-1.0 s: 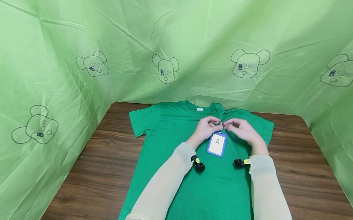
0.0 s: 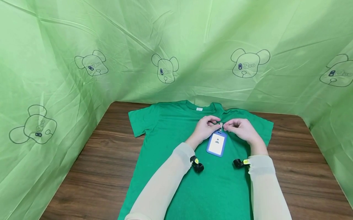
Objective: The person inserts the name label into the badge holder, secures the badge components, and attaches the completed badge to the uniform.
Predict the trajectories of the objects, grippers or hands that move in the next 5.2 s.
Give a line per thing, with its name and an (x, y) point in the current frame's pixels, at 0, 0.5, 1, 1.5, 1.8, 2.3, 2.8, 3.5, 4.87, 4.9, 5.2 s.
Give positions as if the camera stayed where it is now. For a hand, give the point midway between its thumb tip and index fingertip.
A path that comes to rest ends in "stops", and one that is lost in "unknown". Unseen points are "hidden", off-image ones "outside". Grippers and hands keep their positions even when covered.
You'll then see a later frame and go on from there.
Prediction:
blue badge holder with name label and metal clip: (217, 144) (217, 144) (217, 144) (218, 145) (218, 145) (220, 145) (221, 146) (224, 147) (222, 144) stops

